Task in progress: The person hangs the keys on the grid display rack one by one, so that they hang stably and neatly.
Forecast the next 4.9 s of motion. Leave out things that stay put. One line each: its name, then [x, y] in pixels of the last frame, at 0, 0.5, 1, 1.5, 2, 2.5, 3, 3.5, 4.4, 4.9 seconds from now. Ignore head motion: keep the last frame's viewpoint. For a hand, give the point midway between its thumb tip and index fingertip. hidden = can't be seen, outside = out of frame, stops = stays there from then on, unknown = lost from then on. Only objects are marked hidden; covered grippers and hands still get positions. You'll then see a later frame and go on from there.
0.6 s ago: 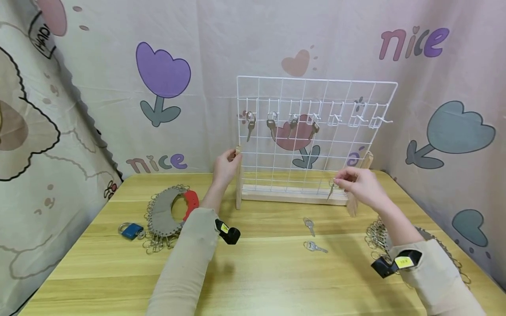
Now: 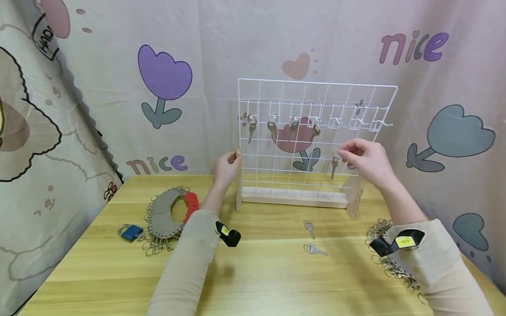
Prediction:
silver key with ring: [334, 165] [339, 145] [340, 140] [336, 139] stops
right hand: [337, 151] [342, 131] [342, 124] [339, 126] [339, 134] [334, 169] [317, 199] [306, 217] [301, 225] [306, 219]

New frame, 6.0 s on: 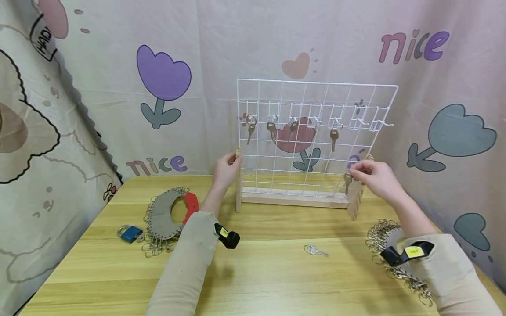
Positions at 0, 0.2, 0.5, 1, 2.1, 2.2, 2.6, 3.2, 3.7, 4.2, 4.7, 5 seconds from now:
silver key with ring: [347, 181] [352, 173] [358, 160] [364, 145] [358, 137] stops
right hand: [348, 172] [354, 163] [359, 149] [367, 133] [364, 130] [363, 133] [351, 160] [320, 209] [306, 241] [302, 254] [303, 250] [307, 243]

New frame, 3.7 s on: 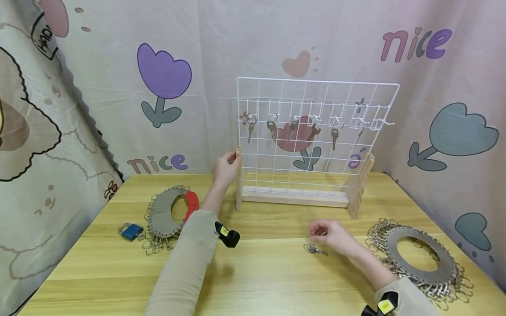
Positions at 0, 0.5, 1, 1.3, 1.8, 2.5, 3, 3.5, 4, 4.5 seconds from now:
silver key with ring: [315, 249] [314, 249] [314, 250] [315, 247] [332, 224] [373, 182] [386, 158] [392, 142] [389, 138] hidden
right hand: [306, 240] [302, 253] [303, 249] [307, 242] [330, 217] [375, 170] [391, 146] [397, 128] [395, 124] unknown

